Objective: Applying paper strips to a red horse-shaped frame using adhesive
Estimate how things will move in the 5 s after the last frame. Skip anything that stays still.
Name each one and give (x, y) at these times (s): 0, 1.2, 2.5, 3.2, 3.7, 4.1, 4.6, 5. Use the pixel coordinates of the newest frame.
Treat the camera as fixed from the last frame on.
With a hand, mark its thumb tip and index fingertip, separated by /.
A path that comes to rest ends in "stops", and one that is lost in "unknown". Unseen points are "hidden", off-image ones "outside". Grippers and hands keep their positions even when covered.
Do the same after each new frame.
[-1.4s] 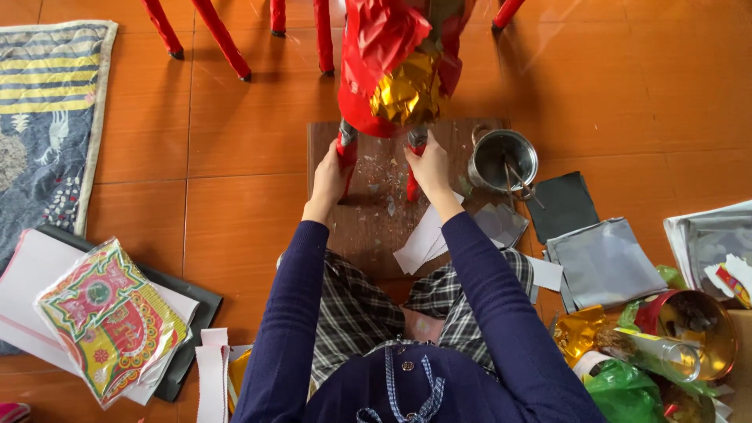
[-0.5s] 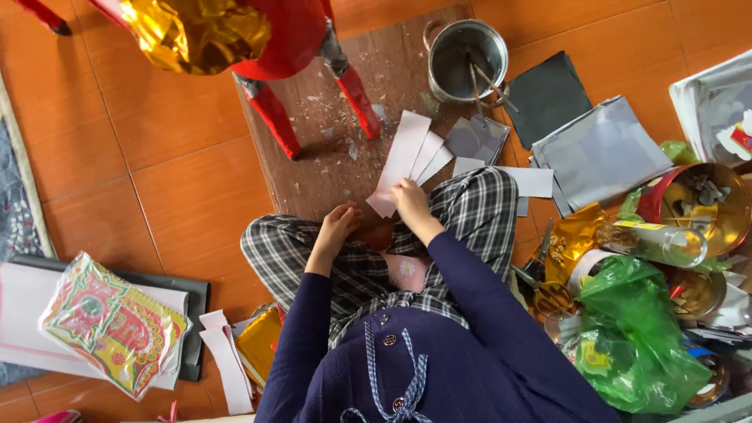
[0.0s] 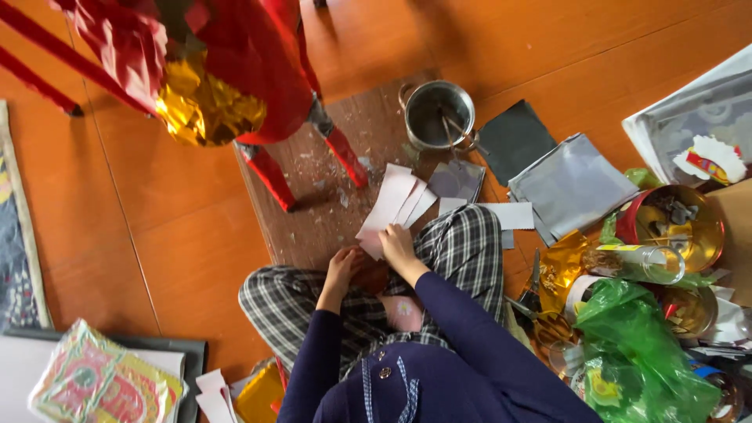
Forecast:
red paper strip with white back: (385, 206) (366, 221) (352, 232) (344, 234) (345, 227) (350, 222) stops
thin glue stick: (461, 133) (461, 133) (461, 133) (461, 133) (461, 133) (459, 123) (458, 131) (441, 159)
right hand: (380, 237)/(380, 236) (423, 244)/(419, 239) (567, 290)/(569, 289) (377, 382)/(383, 373) outside (440, 144)/(454, 132) (465, 160)/(465, 156) (450, 175)/(444, 175)

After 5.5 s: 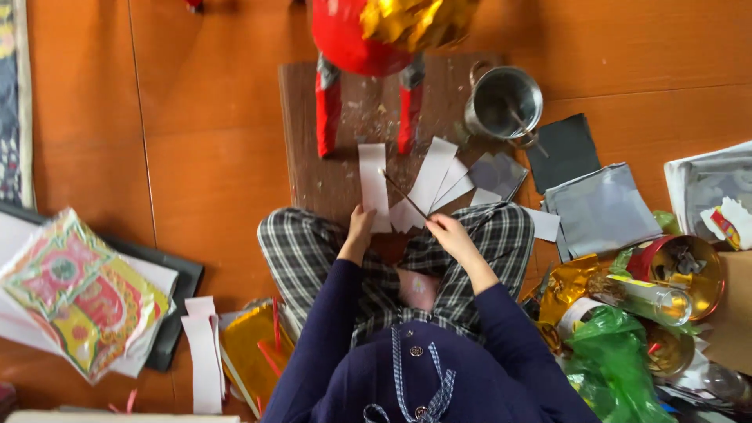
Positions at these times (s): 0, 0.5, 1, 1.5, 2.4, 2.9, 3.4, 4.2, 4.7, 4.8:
red paper strip with white back: (374, 186) (373, 184) (372, 185) (371, 185) (371, 181) (379, 171) (406, 198) hidden outside outside
thin glue stick: (404, 195) (383, 172) (411, 249) (395, 190) (395, 172) (521, 114) (533, 135) stops
left hand: (377, 209)/(370, 200) (377, 220)/(376, 210) (369, 215)/(369, 212) (368, 213)/(367, 211) (369, 225)/(376, 216) (371, 194)/(370, 187) (414, 200)/(406, 177) unknown
right hand: (429, 221)/(426, 219) (403, 209)/(393, 192) (424, 269)/(414, 259) (421, 230)/(409, 210) (409, 204)/(401, 185) (511, 152)/(519, 129) (416, 180)/(414, 178) unknown

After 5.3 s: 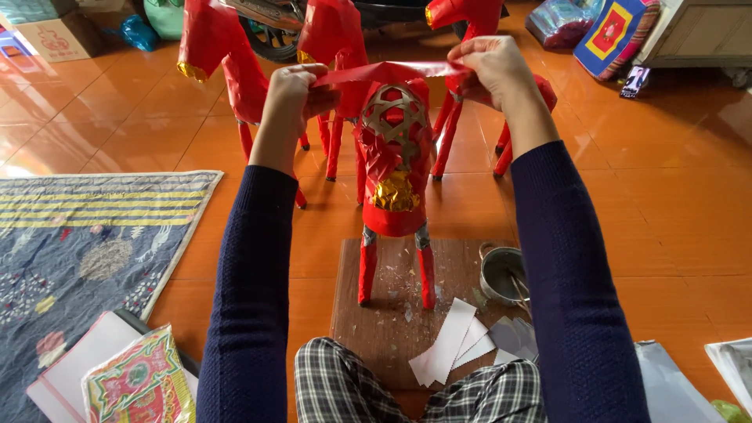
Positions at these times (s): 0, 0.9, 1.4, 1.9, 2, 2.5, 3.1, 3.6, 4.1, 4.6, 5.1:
red paper horse with exposed bamboo head: (394, 162) (394, 162) (394, 162) (394, 162) (394, 162) (394, 162) (394, 162) (395, 169) (400, 180) stops
red paper strip with white back: (388, 71) (398, 81) (396, 81) (396, 80) (395, 82) (394, 85) (395, 84) (400, 86) (389, 89) (379, 92) (369, 95)
left hand: (309, 75)/(326, 68) (339, 122)/(353, 118) (330, 118)/(346, 114) (336, 121)/(351, 117) (341, 126)/(355, 121) (356, 141)/(367, 126) (372, 143)/(369, 122) (368, 148)/(357, 119) (321, 202)/(311, 177) (428, 374)/(424, 361) (438, 378)/(424, 357)
right hand: (464, 60)/(449, 56) (453, 112)/(437, 113) (460, 110)/(441, 104) (460, 115)/(440, 108) (457, 118)/(440, 111) (431, 134)/(421, 127) (421, 147)/(418, 140) (442, 170)/(431, 144) (452, 253)/(452, 229) (450, 368)/(451, 352) (516, 312)/(522, 295)

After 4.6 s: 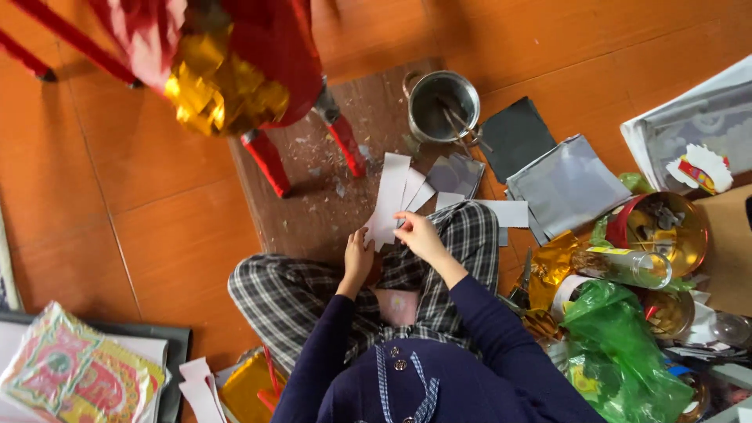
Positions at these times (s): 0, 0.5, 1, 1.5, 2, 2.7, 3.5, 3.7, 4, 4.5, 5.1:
red paper strip with white back: (389, 197) (390, 196) (384, 203) (377, 222) (335, 229) (336, 214) (333, 213) (339, 218) stops
thin glue stick: (455, 129) (457, 119) (434, 138) (439, 149) (393, 183) (333, 205) (379, 265) (357, 215) (343, 202) (344, 207) (446, 129)
left hand: (373, 239)/(366, 227) (384, 236)/(365, 222) (371, 238)/(367, 216) (360, 240)/(356, 234) (331, 243)/(331, 234) (345, 242)/(343, 240) (336, 242)/(328, 244) (338, 247)/(336, 247) (343, 249)/(339, 250) (347, 246)/(347, 245) (334, 226)/(335, 216)
right hand: (394, 232)/(391, 217) (451, 150)/(454, 128) (434, 165)/(435, 155) (448, 174)/(438, 173) (406, 216)/(399, 210) (363, 235)/(352, 220) (394, 287)/(386, 277) (386, 249)/(373, 232) (367, 232)/(356, 215) (363, 228)/(355, 215) (402, 177)/(399, 146)

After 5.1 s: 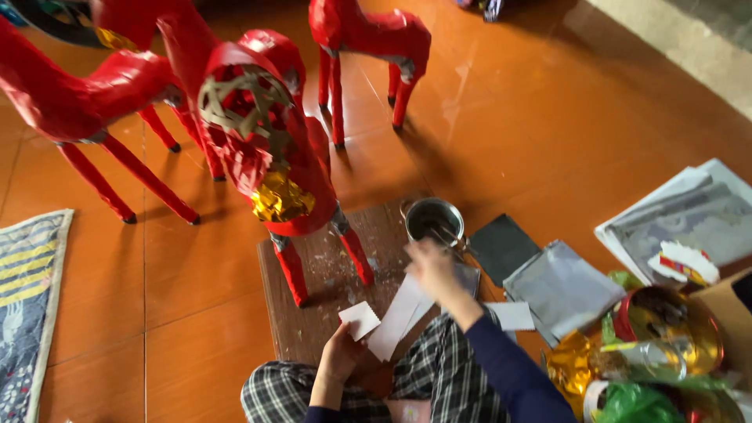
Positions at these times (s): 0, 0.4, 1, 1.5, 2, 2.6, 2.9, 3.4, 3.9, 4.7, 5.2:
red paper horse with exposed bamboo head: (280, 147) (280, 147) (280, 147) (280, 147) (280, 147) (276, 151) (277, 148) (267, 159) (285, 188) stops
red paper strip with white back: (360, 320) (351, 316) (311, 247) (200, 43) (232, 75) (240, 74) (241, 75) (237, 81) hidden hidden hidden
wide white-backed paper strip: (510, 315) (510, 315) (510, 315) (510, 315) (510, 315) (510, 315) (510, 315) (510, 315) (510, 315) (484, 309) (469, 281)
left hand: (353, 326)/(354, 317) (340, 317)/(338, 311) (251, 288)/(248, 279) (52, 80)/outside (113, 118)/(129, 76) (213, 134)/(213, 99) (230, 144)/(219, 110) (255, 154)/(224, 133) (251, 309)/(264, 294) (318, 347)/(326, 336) (324, 347)/(331, 336)
right hand: (409, 274)/(404, 249) (361, 303)/(360, 303) (385, 212)/(377, 210) (316, 3)/(326, 37) (320, 47)/(332, 71) (293, 96)/(294, 121) (303, 91)/(300, 78) (310, 122)/(294, 101) (414, 271)/(401, 267) (495, 318)/(494, 297) (473, 275)/(476, 276)

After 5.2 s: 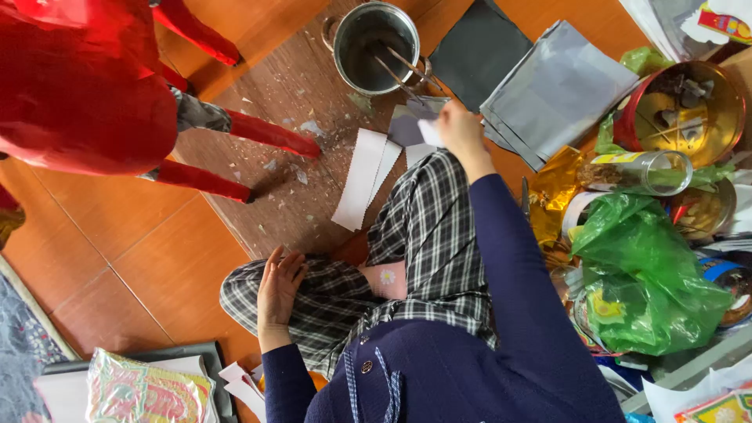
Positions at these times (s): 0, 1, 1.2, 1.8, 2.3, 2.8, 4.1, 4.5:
wide white-backed paper strip: (431, 132) (447, 145) (453, 156) (320, 207) (380, 251) (373, 227) (342, 264) (339, 258)
stack of small silver paper squares: (411, 123) (411, 123) (411, 123) (411, 123) (411, 123) (411, 123) (475, 111) (551, 87)
left hand: (272, 265)/(279, 247) (269, 272)/(274, 252) (272, 269)/(277, 251) (333, 232)/(331, 228) (363, 228)/(357, 217) (362, 217)/(354, 214) (317, 247)/(315, 239) (323, 250)/(315, 239)
right hand: (436, 123)/(440, 122) (409, 142)/(410, 147) (404, 145)/(409, 148) (383, 166)/(378, 159) (388, 212)/(380, 201) (382, 182)/(380, 161) (488, 120)/(493, 111) (544, 100)/(580, 104)

